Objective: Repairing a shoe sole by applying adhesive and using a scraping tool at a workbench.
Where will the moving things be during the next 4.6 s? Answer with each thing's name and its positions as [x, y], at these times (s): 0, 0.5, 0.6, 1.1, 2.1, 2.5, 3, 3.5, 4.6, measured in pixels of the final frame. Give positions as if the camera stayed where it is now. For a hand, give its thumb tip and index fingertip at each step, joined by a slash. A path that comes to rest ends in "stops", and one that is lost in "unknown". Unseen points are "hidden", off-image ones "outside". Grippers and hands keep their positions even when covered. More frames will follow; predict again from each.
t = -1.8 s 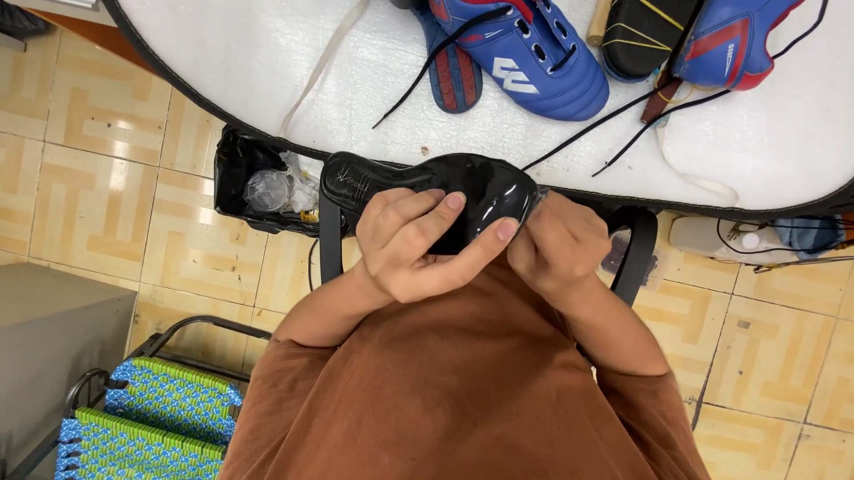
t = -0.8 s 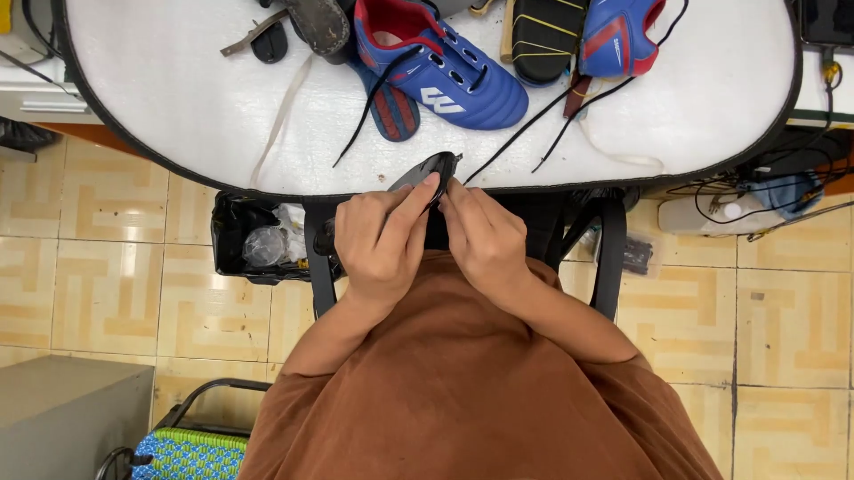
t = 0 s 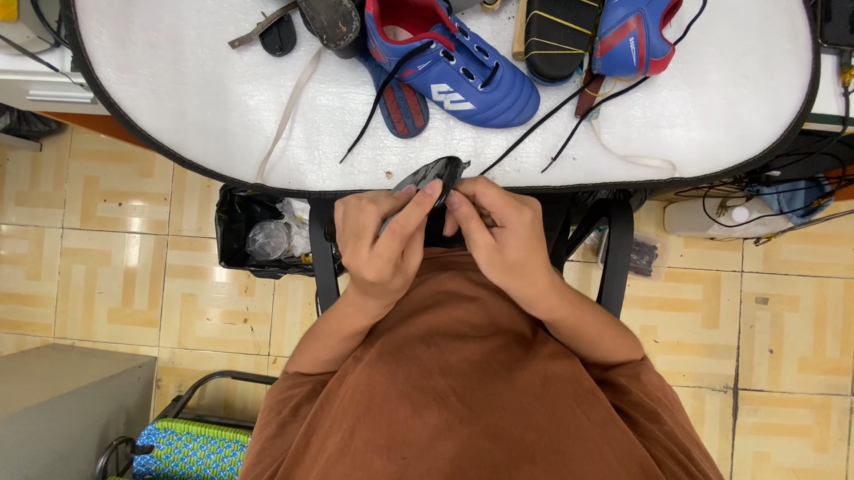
glossy black insole with tan underside: [430, 183] [444, 167] [446, 166] [440, 199] [357, 170] [355, 189] [343, 178] [366, 166] [426, 231]
yellow craft knife: hidden hidden hidden [499, 250] [488, 232] [517, 212] [523, 203] [514, 201] [482, 212]
left hand: [417, 191]/[438, 183] [438, 191]/[445, 175] [438, 192]/[449, 178] [432, 206]/[438, 208] [368, 169]/[353, 165] [450, 257]/[467, 270] [445, 247]/[460, 253] [416, 244]/[454, 242] [405, 186]/[379, 154]
right hand: [453, 193]/[446, 203] [465, 189]/[454, 179] [464, 191]/[453, 188] [464, 209]/[454, 232] [473, 186]/[462, 212] [486, 208]/[466, 215] [484, 203]/[466, 208] [464, 209]/[455, 212] [435, 206]/[437, 207]

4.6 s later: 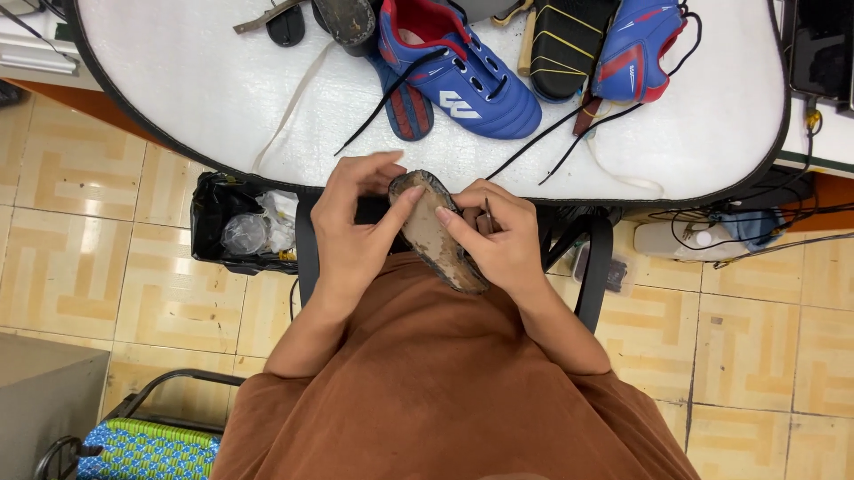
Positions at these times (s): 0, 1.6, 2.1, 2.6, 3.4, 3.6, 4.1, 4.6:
glossy black insole with tan underside: [435, 232] [463, 218] [572, 161] [672, 108] stops
yellow craft knife: [488, 217] [539, 200] [650, 192] [734, 186] [707, 185] [737, 165] hidden hidden
metal shank strip: [264, 17] [264, 17] [264, 17] [264, 17] [264, 17] [264, 17] [308, 25] [261, 48]
black heel cap: [286, 27] [286, 27] [286, 27] [286, 27] [286, 27] [286, 27] [316, 28] [249, 50]
left hand: [418, 186]/[397, 153] [149, 223]/[183, 239] [413, 257]/[424, 228] [357, 242]/[350, 207] [265, 76]/[242, 46] [298, 57]/outside [311, 37]/[303, 10] [214, 55]/[241, 75]
right hand: [443, 208]/[445, 210] [489, 193]/[496, 189] unknown

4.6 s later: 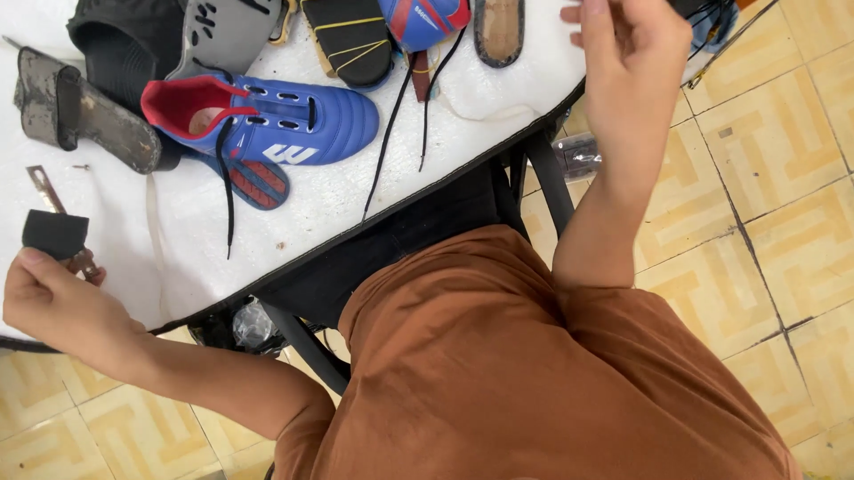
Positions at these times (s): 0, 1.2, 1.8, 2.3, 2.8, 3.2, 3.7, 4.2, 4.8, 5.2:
metal shank strip: [64, 224] [219, 254] [206, 263] [239, 252] [241, 251] [220, 263] [251, 233] [261, 240] [188, 294] [199, 298]
black heel cap: [55, 235] [233, 283] [224, 275] [220, 260] [215, 262] [213, 270] [243, 235] [250, 249] [178, 299] [179, 293]
worn black heeled sandal: [83, 113] hidden hidden hidden hidden hidden hidden hidden [168, 234] [142, 256]
left hand: [28, 260]/[73, 255] [256, 247]/[295, 235] [242, 250]/[280, 247] [269, 261]/[259, 257] [275, 256]/[248, 256] [278, 262]/[264, 261] [201, 229]/[174, 219] [48, 215]/[35, 200] [173, 291]/[150, 229] [191, 307]/[149, 256]
right hand: outside/[576, 4] [312, 183]/[309, 188] [306, 205]/[306, 218] [296, 236]/[335, 216] [300, 230]/[336, 221] [289, 240]/[329, 221] [302, 219]/[344, 205] [306, 237]/[348, 214] [264, 282]/[312, 243] [265, 280]/[314, 245]

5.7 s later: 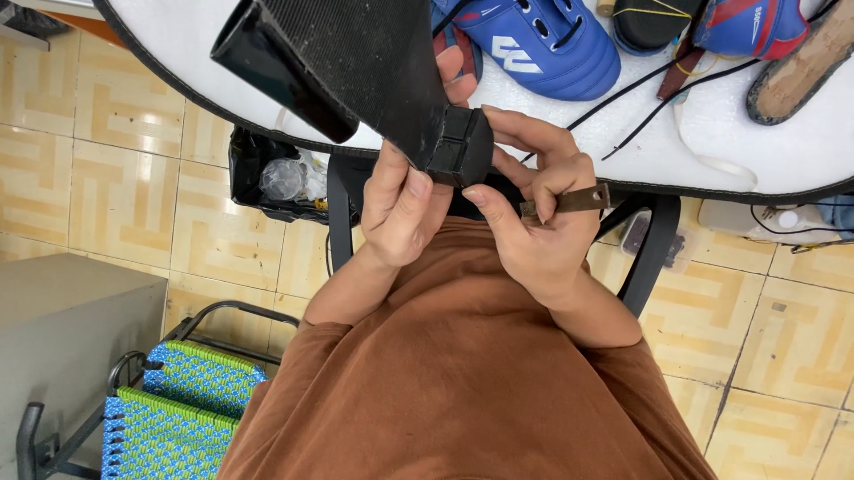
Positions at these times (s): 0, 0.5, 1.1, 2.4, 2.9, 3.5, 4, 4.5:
metal shank strip: [567, 203] [550, 210] [558, 204] [409, 115] [406, 155] [378, 165] [353, 153] [355, 157]
worn black heeled sandal: [367, 67] [344, 68] [363, 61] [253, 102] [313, 119] [335, 131] [342, 127] [354, 125]
left hand: [421, 175]/[414, 110] [447, 197]/[403, 111] [397, 151]/[423, 74] [309, 138]/[236, 122] [318, 152]/[326, 102] [321, 172]/[342, 109] [392, 219]/[362, 122] [407, 225]/[372, 122]
right hand: [482, 189]/[536, 207] [475, 192]/[521, 215] [473, 187]/[529, 215] [413, 98]/[393, 111] [416, 156]/[402, 151] [376, 149]/[379, 143] [349, 137]/[349, 106] [345, 119]/[350, 108]

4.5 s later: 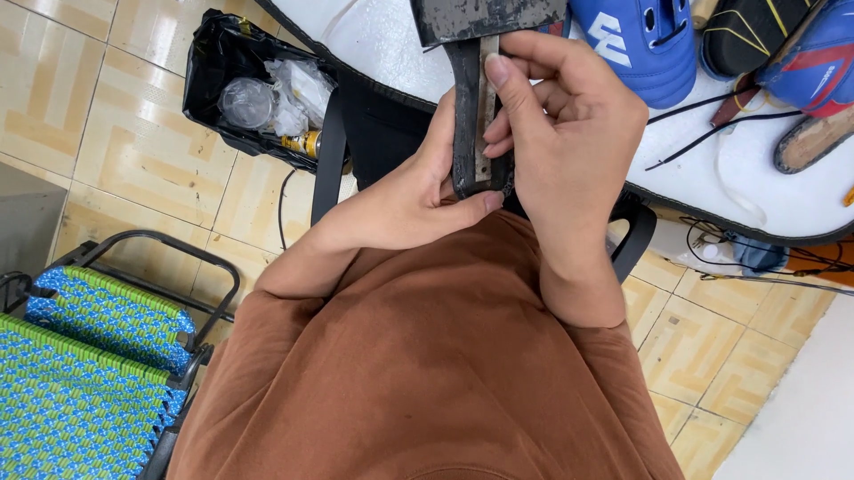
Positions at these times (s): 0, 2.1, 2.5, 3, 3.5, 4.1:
metal shank strip: [486, 107] [366, 74] [404, 93] [423, 108] stops
worn black heeled sandal: [474, 67] [343, 27] [386, 49] [409, 67] stops
small brass screw: hidden hidden [489, 140] [458, 176] [423, 184] hidden
left hand: [500, 197]/[491, 69] [395, 149]/[385, 68] [426, 170]/[413, 74] [440, 200]/[415, 79] [436, 199]/[401, 76] [437, 195]/[407, 78]

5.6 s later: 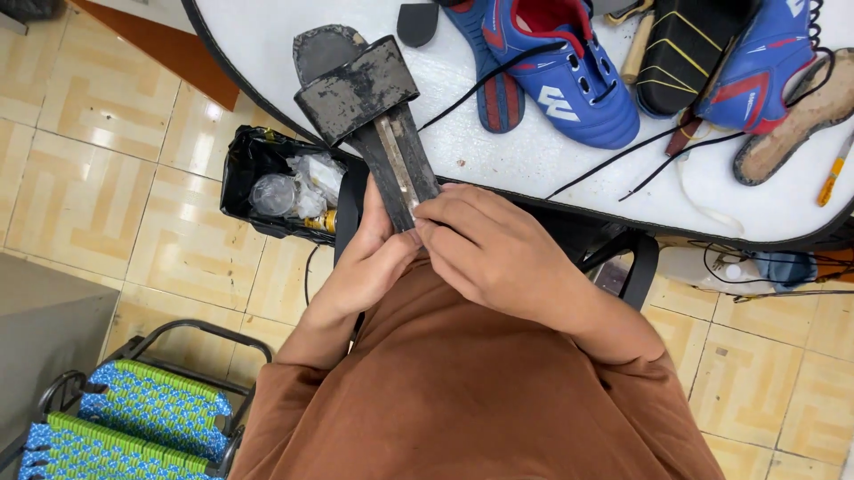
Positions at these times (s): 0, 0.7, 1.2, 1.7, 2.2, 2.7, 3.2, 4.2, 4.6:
metal shank strip: [398, 167] [380, 170] [367, 174] [384, 172] [437, 175] stops
worn black heeled sandal: [374, 127] [359, 129] [347, 139] [366, 142] [425, 149] [435, 149] [432, 150] stops
small brass screw: hidden [402, 217] [393, 231] [408, 228] [455, 234] [463, 239] stops
black-handled screwdriver: hidden hidden hidden hidden [617, 148] [557, 179] [531, 191] [522, 214] [531, 234]
left hand: [423, 231]/[410, 157] [407, 226]/[388, 160] [395, 235]/[381, 167] [408, 233]/[391, 161] [456, 238]/[445, 165] [460, 239]/[450, 157] [459, 238]/[448, 157] [463, 237]/[449, 157] [462, 236]/[430, 159]
right hand: [425, 238]/[427, 232] [447, 137]/[437, 148] unknown

